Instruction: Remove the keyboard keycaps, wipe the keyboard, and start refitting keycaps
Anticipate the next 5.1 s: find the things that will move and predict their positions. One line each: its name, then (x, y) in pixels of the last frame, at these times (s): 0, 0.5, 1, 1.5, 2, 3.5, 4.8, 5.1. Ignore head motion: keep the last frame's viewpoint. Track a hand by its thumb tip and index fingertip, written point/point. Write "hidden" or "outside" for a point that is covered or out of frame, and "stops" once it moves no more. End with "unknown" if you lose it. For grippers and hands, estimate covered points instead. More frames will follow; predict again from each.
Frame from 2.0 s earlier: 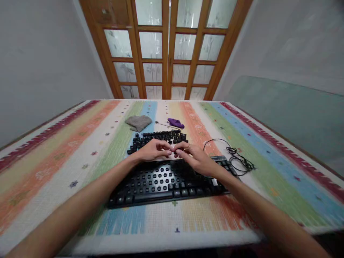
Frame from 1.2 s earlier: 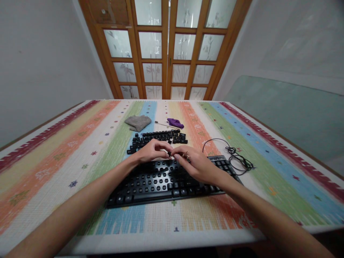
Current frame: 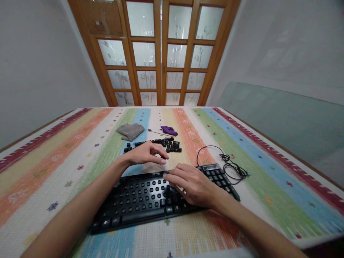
wire keycap puller: (180, 188) (190, 166) (188, 160) (183, 175) (174, 178) (175, 155) (179, 179) (171, 204)
small black keycap: (163, 203) (163, 203) (163, 203) (163, 203) (163, 202) (164, 156) (161, 156) hidden
left hand: (166, 163)/(169, 161) (157, 142)/(158, 136) (158, 157)/(165, 152) (158, 159)/(164, 153) (156, 159)/(163, 151) (167, 164)/(167, 157) (160, 158)/(160, 157) (160, 158)/(160, 157)
right hand: (174, 183)/(164, 183) (186, 166)/(179, 162) (188, 163)/(182, 159) (177, 177)/(177, 185) (167, 180)/(170, 193) (169, 156)/(166, 157) (171, 181)/(173, 191) (166, 205)/(166, 210)

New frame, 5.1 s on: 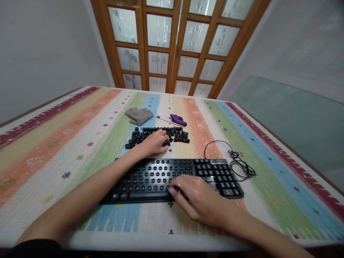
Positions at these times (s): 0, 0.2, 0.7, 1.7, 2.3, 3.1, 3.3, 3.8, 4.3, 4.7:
wire keycap puller: (178, 189) (183, 160) (189, 146) (187, 147) (187, 147) (188, 151) (188, 148) (196, 141) (198, 170) (199, 170)
small black keycap: (174, 186) (174, 186) (178, 149) (175, 146) (175, 146) (172, 152) (173, 152) (176, 152) (175, 147) hidden
left hand: (167, 146)/(167, 144) (167, 146)/(167, 144) (168, 146)/(167, 144) (169, 145)/(170, 143) (174, 150)/(177, 145) (173, 157)/(175, 152) (173, 155)/(179, 148) (176, 155)/(177, 152) (175, 148)/(178, 148) (174, 147)/(175, 148)
right hand: (173, 190)/(172, 194) (175, 160)/(178, 170) (183, 147)/(180, 149) (182, 148)/(178, 146) (183, 148)/(177, 146) (182, 153)/(176, 152) (184, 150)/(178, 149) (190, 142)/(188, 146) (192, 173)/(197, 189) (193, 168)/(191, 178)

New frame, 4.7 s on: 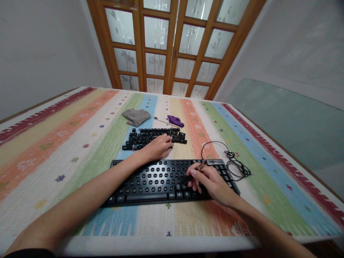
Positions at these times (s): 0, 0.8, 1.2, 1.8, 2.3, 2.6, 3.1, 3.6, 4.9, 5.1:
wire keycap puller: (196, 171) (180, 192) (187, 144) (186, 139) (186, 141) (196, 142) (199, 166) (195, 182) (197, 181) (195, 178)
small black keycap: (178, 187) (180, 165) (181, 154) (175, 146) (174, 146) (174, 145) (173, 141) (173, 144) stops
left hand: (171, 148)/(173, 149) (171, 148)/(172, 149) (170, 147)/(170, 147) (174, 149)/(174, 145) (174, 149)/(173, 147) (173, 147)/(172, 145) (173, 144)/(173, 143) (170, 151)/(170, 149) (183, 186)/(180, 180) (186, 194)/(184, 189)
right hand: (190, 168)/(188, 178) (176, 190)/(174, 193) (179, 146)/(180, 155) (181, 140)/(181, 146) (181, 143)/(178, 145) (191, 143)/(190, 146) (197, 168)/(198, 174) (191, 187)/(191, 186) (194, 189)/(199, 191) (194, 190)/(195, 185)

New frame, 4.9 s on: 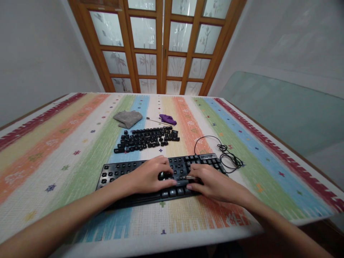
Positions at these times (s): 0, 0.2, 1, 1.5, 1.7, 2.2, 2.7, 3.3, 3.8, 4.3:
wire keycap puller: (190, 177) (188, 174) (188, 181) (191, 176) (190, 155) (181, 140) (173, 132) (99, 184) (85, 177) (88, 192)
long black Shift keycap: (182, 183) (181, 184) (182, 182) (182, 177) (179, 154) (174, 142) stops
left hand: (176, 184)/(173, 178) (179, 192)/(177, 187) (179, 186)/(178, 182) (180, 181)/(175, 177) (164, 170)/(162, 163) (95, 194)/(98, 185) (87, 204)/(90, 195) (88, 212)/(96, 203) (90, 213)/(97, 204) (92, 214)/(97, 201)
right hand: (188, 186)/(192, 187) (188, 187)/(188, 182) (189, 185)/(189, 183) (190, 179)/(189, 176) (186, 159)/(186, 156) (179, 144)/(181, 144) (172, 136)/(173, 141) (87, 197)/(97, 193) (72, 186)/(87, 195) (64, 213)/(78, 211)

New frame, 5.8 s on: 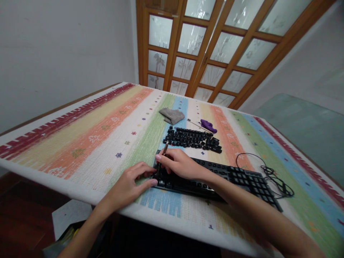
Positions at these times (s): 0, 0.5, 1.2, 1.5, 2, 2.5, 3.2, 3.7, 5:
wire keycap puller: (163, 153) (177, 163) (183, 172) (179, 162) (165, 176) (166, 169) (172, 156) (168, 176) (166, 154)
small black keycap: (154, 177) (158, 170) (158, 166) (154, 156) (147, 155) (146, 153) (153, 147) (152, 147) (159, 144)
left hand: (156, 180)/(158, 174) (163, 178)/(165, 164) (165, 171)/(165, 171) (156, 160)/(160, 157) (147, 158)/(150, 156) (147, 157)/(149, 155) (152, 151)/(156, 147) (155, 151)/(155, 149) (158, 147)/(161, 147)
right hand: (154, 157)/(160, 167) (166, 171)/(162, 170) (173, 185)/(169, 180) (168, 167)/(167, 173) (162, 185)/(164, 190) (157, 181)/(168, 185) (165, 167)/(168, 173) (165, 184)/(165, 186) (153, 162)/(167, 171)

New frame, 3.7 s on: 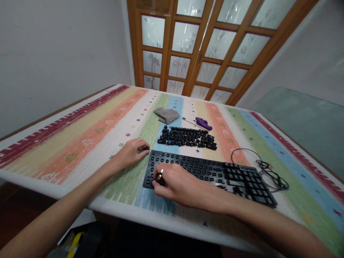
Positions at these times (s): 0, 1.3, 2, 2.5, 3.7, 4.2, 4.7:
wire keycap puller: (160, 176) (159, 154) (177, 137) (177, 142) (177, 149) (184, 145) (197, 151)
small black keycap: (146, 148) (154, 145) (158, 145) (159, 146) hidden hidden hidden
small black keycap: hidden (155, 183) (167, 148) (167, 146) (168, 146) (171, 144) (169, 147)
left hand: (148, 151)/(149, 150) (152, 148)/(155, 147) (157, 148)/(159, 144) (158, 147)/(159, 144) (170, 146)/(167, 146) (172, 147)/(169, 146) (168, 149)/(167, 148)
right hand: (157, 184)/(157, 187) (146, 163)/(160, 171) (166, 140)/(171, 147) (168, 144)/(170, 146) (170, 150)/(172, 151) (182, 149)/(180, 147) (182, 158)/(182, 157)

